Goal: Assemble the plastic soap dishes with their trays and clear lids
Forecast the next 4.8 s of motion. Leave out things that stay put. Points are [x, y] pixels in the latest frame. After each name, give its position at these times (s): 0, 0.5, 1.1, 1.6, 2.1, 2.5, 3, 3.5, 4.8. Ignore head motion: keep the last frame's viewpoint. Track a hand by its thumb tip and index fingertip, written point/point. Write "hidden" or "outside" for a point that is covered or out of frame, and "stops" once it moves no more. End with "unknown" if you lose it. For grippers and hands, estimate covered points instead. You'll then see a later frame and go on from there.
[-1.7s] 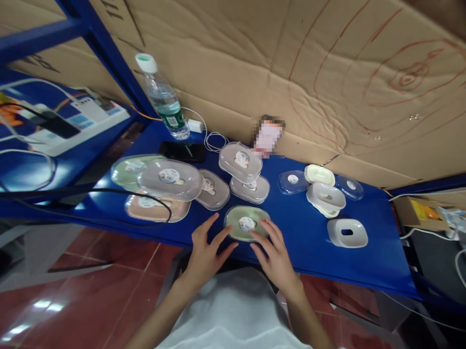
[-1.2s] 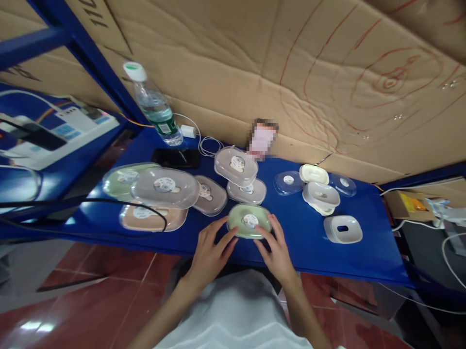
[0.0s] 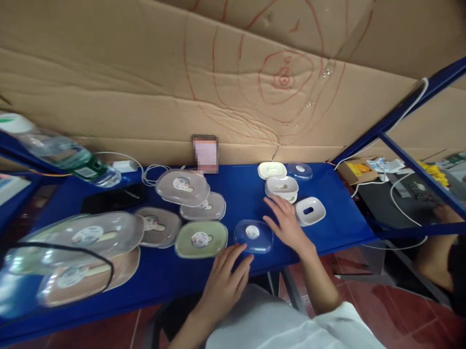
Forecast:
clear lid with round sticker: [253, 236] [262, 259] [263, 256] [252, 225] [258, 218] [259, 231] [255, 230] [258, 234] [176, 224]
grey soap dish with cream base: [281, 188] [268, 207] [271, 205] [264, 217] [263, 217] [260, 234] [256, 234] [259, 237] [177, 229]
left hand: [242, 267]/[252, 259] [263, 281]/[259, 254] [261, 275]/[261, 259] [253, 242]/[250, 231] [264, 227]/[258, 221] [266, 254]/[261, 236] [253, 256]/[261, 246] [250, 258]/[259, 248] [173, 286]/[181, 281]
right hand: [265, 217]/[263, 199] [272, 221]/[258, 216] [271, 219]/[266, 206] [281, 228]/[274, 216] [281, 220]/[283, 202] [272, 240]/[266, 218] [270, 245]/[261, 226] [273, 247]/[266, 233] [179, 257]/[194, 217]

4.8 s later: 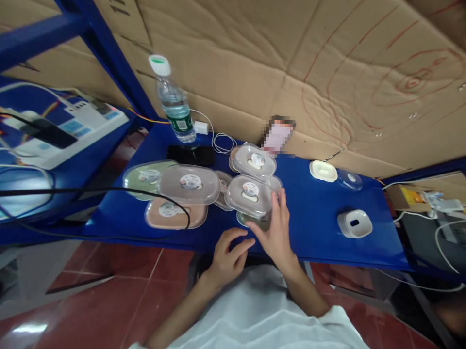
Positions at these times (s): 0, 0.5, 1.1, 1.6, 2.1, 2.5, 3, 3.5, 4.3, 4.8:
cream oval drip tray: [323, 172] [322, 170] [311, 182] [312, 182] [312, 193] [313, 197] [314, 204] [312, 203] [305, 218] [304, 218]
grey slotted soap dish: [355, 224] [355, 224] [343, 223] [301, 232] [315, 211] [313, 195] [313, 202] [311, 202] [305, 217] [304, 217]
left hand: [241, 243]/[253, 242] [282, 267]/[292, 272] [303, 258]/[312, 255] [300, 254]/[310, 246] [309, 227]/[319, 219] [308, 210]/[317, 203] [305, 219]/[309, 204] [304, 216]/[309, 205] [288, 231]/[300, 223] [290, 232]/[298, 224]
right hand: [249, 221]/[273, 192] [304, 184]/[311, 176] [339, 226]/[341, 224] [314, 197]/[311, 183] [341, 203]/[332, 193] [318, 216]/[323, 197] [325, 220]/[321, 206] [321, 217]/[319, 203] [317, 234]/[313, 222] [316, 237]/[315, 223]

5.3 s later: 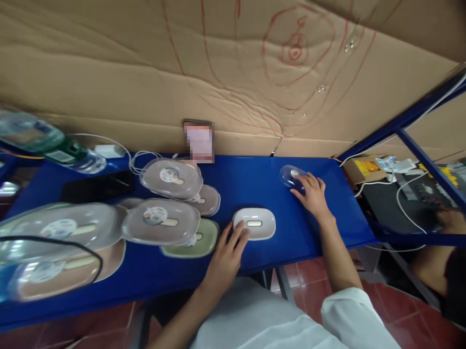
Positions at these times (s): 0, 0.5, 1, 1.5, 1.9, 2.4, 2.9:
grey slotted soap dish: [254, 224] [256, 223] [255, 225] [258, 229] [260, 229] [258, 215] [262, 242]
clear lid with round sticker: [293, 176] [258, 216] [255, 222] [258, 226] [259, 225] [258, 212] [262, 237]
left hand: [233, 247]/[249, 232] [242, 240]/[245, 224] [244, 242]/[242, 220] [245, 245]/[245, 223] [250, 247]/[251, 227] [246, 271]/[257, 257] [206, 345]/[218, 343]
right hand: [291, 187]/[293, 175] [277, 229]/[272, 213] [265, 242]/[258, 229] [264, 245]/[258, 233] [268, 242]/[264, 229] [264, 229]/[265, 208] [299, 292]/[285, 276]

